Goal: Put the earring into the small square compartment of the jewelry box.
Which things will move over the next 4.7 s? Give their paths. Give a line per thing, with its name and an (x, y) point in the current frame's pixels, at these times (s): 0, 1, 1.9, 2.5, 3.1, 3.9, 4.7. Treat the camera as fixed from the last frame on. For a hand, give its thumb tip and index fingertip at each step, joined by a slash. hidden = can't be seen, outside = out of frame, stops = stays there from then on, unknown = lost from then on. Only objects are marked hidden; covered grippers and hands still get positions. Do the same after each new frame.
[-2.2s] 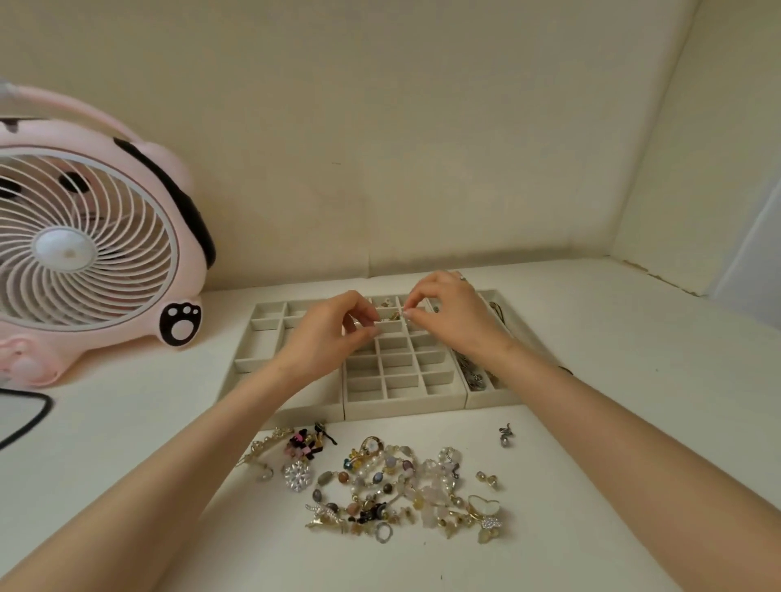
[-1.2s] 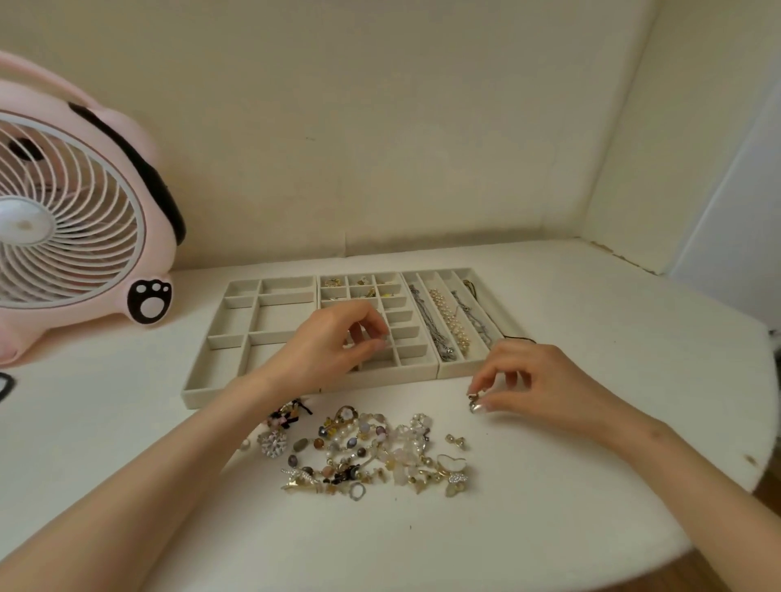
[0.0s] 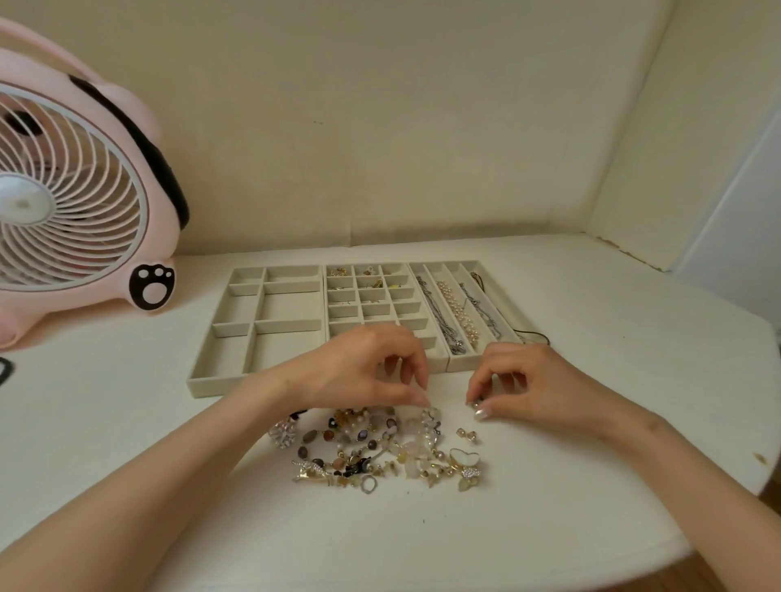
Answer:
silver bow pearl earring: (476, 406) (463, 397) (464, 373) (464, 374) (459, 328) hidden hidden
small silver earring: (431, 436) (436, 429) (409, 332) hidden hidden hidden hidden
left hand: (431, 397)/(425, 383) (450, 436)/(455, 426) (417, 323)/(410, 319) (407, 284)/(396, 280) (365, 311)/(362, 311) (339, 301)/(340, 301) (311, 315)/(303, 315)
right hand: (469, 417)/(468, 404) (459, 402)/(466, 397) (464, 378)/(471, 379) (466, 376)/(472, 378) (455, 333)/(462, 337) (408, 277)/(406, 285) (369, 335)/(362, 335)

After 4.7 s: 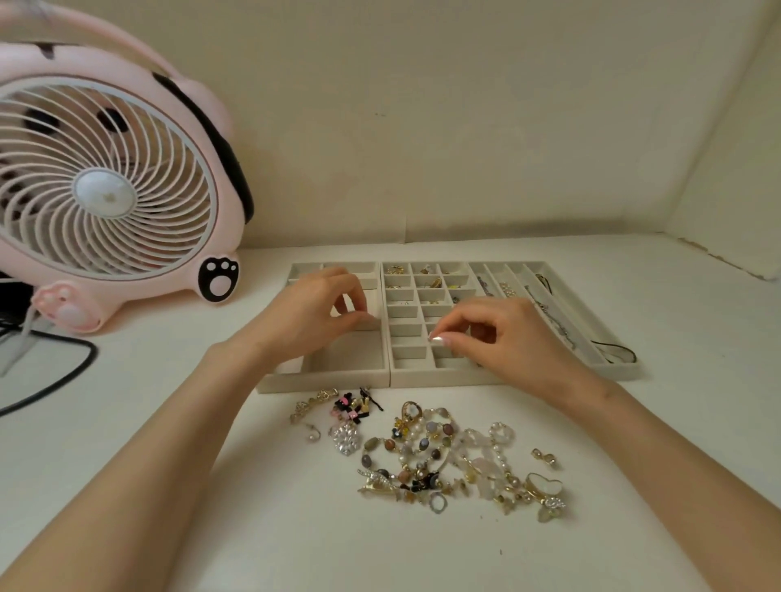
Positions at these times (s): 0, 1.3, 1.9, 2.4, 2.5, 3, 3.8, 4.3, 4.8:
thin black bow earring: (370, 398) (370, 398) (392, 392) (426, 332) (431, 306) (408, 320) stops
gold earring with white disc: (365, 408) (365, 408) (365, 408) (365, 408) (365, 408) (365, 408) (395, 399) (398, 394) (390, 405)
left hand: (373, 315)/(365, 314) (374, 301)/(369, 306) (374, 299)/(369, 304) (375, 295)/(369, 300) (369, 293)/(363, 299) (359, 292)/(360, 297) (357, 288)/(358, 292) (360, 293)/(360, 298) (403, 313)/(407, 318)
right hand: (436, 340)/(429, 339) (384, 387)/(373, 377) (392, 386)/(385, 383) (431, 335)/(424, 326) (434, 306)/(425, 297) (410, 300)/(402, 295) (384, 389)/(380, 394) (388, 384)/(387, 386) (433, 491)/(432, 475)

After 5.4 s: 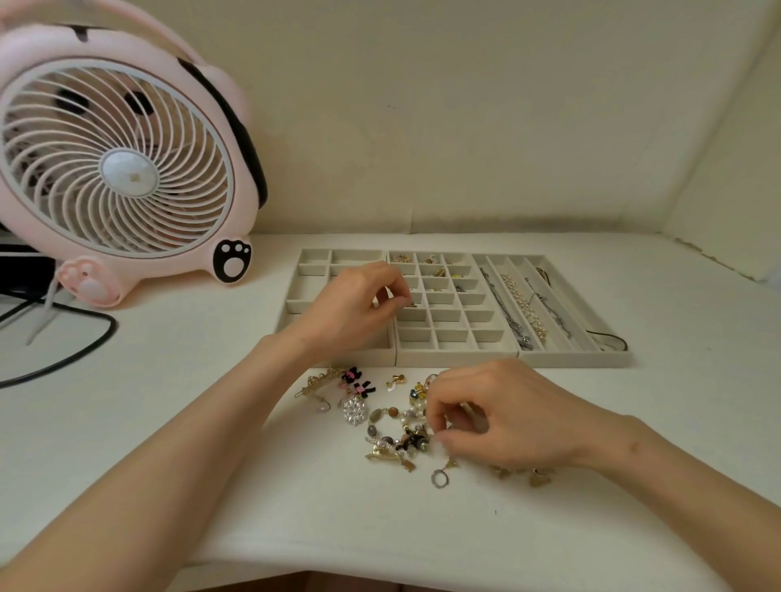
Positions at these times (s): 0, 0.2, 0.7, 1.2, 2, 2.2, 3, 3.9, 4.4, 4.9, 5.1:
thin black bow earring: (417, 441) (416, 441) (417, 443) (456, 305) (408, 305) stops
pink and black bow earring: (350, 375) (350, 375) (350, 375) (350, 375) (350, 375) (350, 375) (360, 365) (440, 303) stops
pink and black bow earring: (362, 389) (362, 389) (362, 389) (362, 389) (362, 389) (362, 389) (362, 389) (362, 389) (362, 389) (389, 350) (456, 299)
left hand: (406, 295)/(408, 300) (403, 296)/(407, 300) (403, 295)/(406, 300) (382, 281)/(385, 288) (370, 274)/(372, 280) (366, 273)/(369, 280) (366, 275)/(369, 281) (376, 282)/(380, 288) stops
right hand: (438, 440)/(438, 437) (421, 458)/(425, 431) (423, 456)/(427, 437) (458, 313)/(469, 306) (413, 284)/(409, 270) (382, 333)/(373, 330) (359, 346)/(363, 349) (439, 275)/(436, 275) (346, 378)/(342, 377) (379, 334)/(382, 337) (448, 281)/(451, 284)

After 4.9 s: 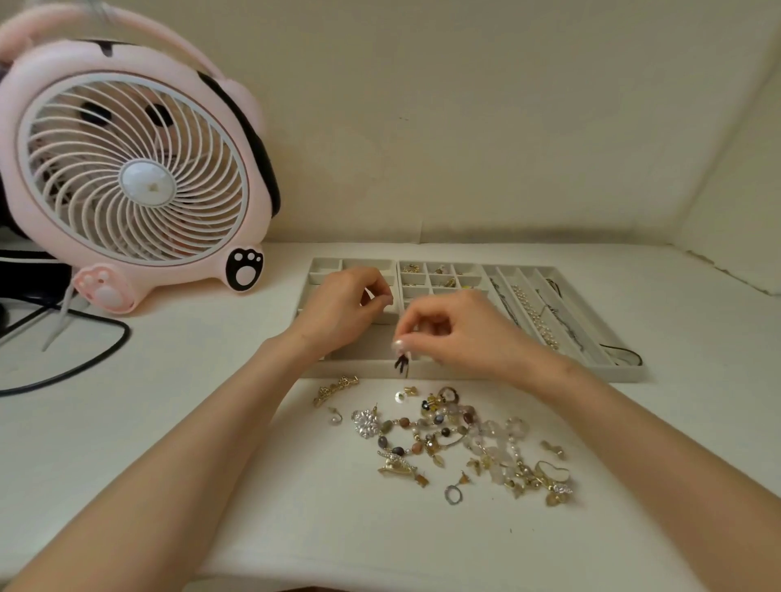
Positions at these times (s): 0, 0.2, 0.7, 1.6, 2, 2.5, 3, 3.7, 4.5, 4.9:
gold earring with white disc: (406, 393) (406, 393) (406, 393) (406, 393) (406, 393) (413, 397) (420, 396) (490, 316) stops
pink and black bow earring: (402, 361) (468, 310) (487, 310) (455, 314) stops
small gold dangling earring: hidden hidden hidden hidden hidden hidden hidden (368, 418) (416, 352) (474, 303)
left hand: (387, 294)/(389, 298) (390, 295)/(393, 301) (392, 300)/(394, 306) (432, 343)/(430, 338) (418, 323)/(415, 321) (414, 305)/(410, 302) (396, 362)/(389, 352) (386, 414)/(385, 409) (422, 337)/(425, 334) (474, 289)/(475, 285)
right hand: (391, 346)/(395, 349) (460, 292)/(463, 296) (480, 294)/(484, 299) (474, 315)/(469, 317) (432, 363)/(420, 362) (402, 388)/(403, 385) (413, 388)/(416, 387) (487, 297)/(488, 297) (498, 305)/(495, 310) (515, 301)/(513, 307)

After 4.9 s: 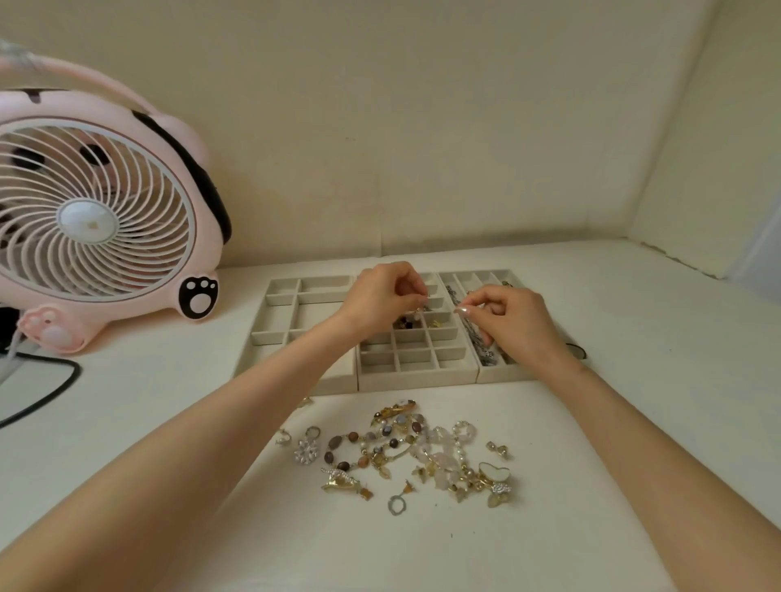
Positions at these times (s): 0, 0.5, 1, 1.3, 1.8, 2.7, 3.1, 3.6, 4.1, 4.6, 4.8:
gold pearl stud earring: (498, 449) (498, 449) (498, 449) (498, 449) (498, 449) (493, 445) (429, 338) (374, 348) stops
left hand: (422, 298)/(423, 295) (427, 293)/(426, 290) (417, 397)/(407, 382) (403, 410)/(397, 398) (409, 387)/(404, 381) (396, 335)/(395, 335) (356, 305)/(357, 307) (348, 305)/(350, 306) (364, 316)/(364, 317) (366, 320)/(365, 321) (373, 317)/(373, 317)
right hand: (461, 307)/(460, 313) (453, 314)/(454, 320) (438, 333)/(433, 336) (436, 341)/(431, 342) (431, 341)/(424, 340) (490, 450)/(488, 449) (423, 339)/(421, 336) (385, 330)/(381, 329) (388, 433)/(381, 421) (393, 425)/(387, 417) (397, 420)/(392, 412)

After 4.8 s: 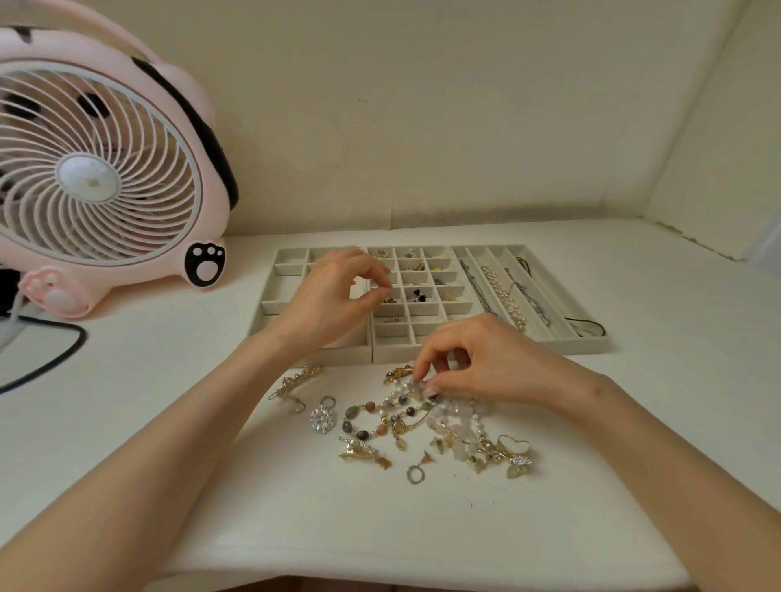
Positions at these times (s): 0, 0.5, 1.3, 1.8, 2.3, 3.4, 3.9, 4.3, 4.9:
gold butterfly hair clip: (516, 456) (514, 448) (527, 423) (531, 421) stops
small gold bead earring: hidden (498, 449) (498, 449) (498, 449) (523, 409) (397, 292) hidden hidden hidden
small gold crystal earring: hidden (469, 458) (469, 458) (469, 458) (469, 458) (469, 458) (469, 458) (458, 452) (470, 404)
left hand: (390, 287)/(389, 288) (459, 395)/(454, 386) (436, 428)/(455, 406) (497, 463)/(488, 436) (477, 448)/(466, 439) (366, 291)/(371, 293) (429, 375)/(421, 372) (431, 369)/(426, 368) (433, 468)/(443, 442)
right hand: (415, 391)/(410, 383) (506, 480)/(488, 432) (494, 457)/(483, 445) (513, 436)/(500, 430) (509, 408)/(507, 408) (398, 291)/(390, 290) (461, 390)/(453, 387) (451, 455)/(446, 440) (465, 412)/(467, 404)

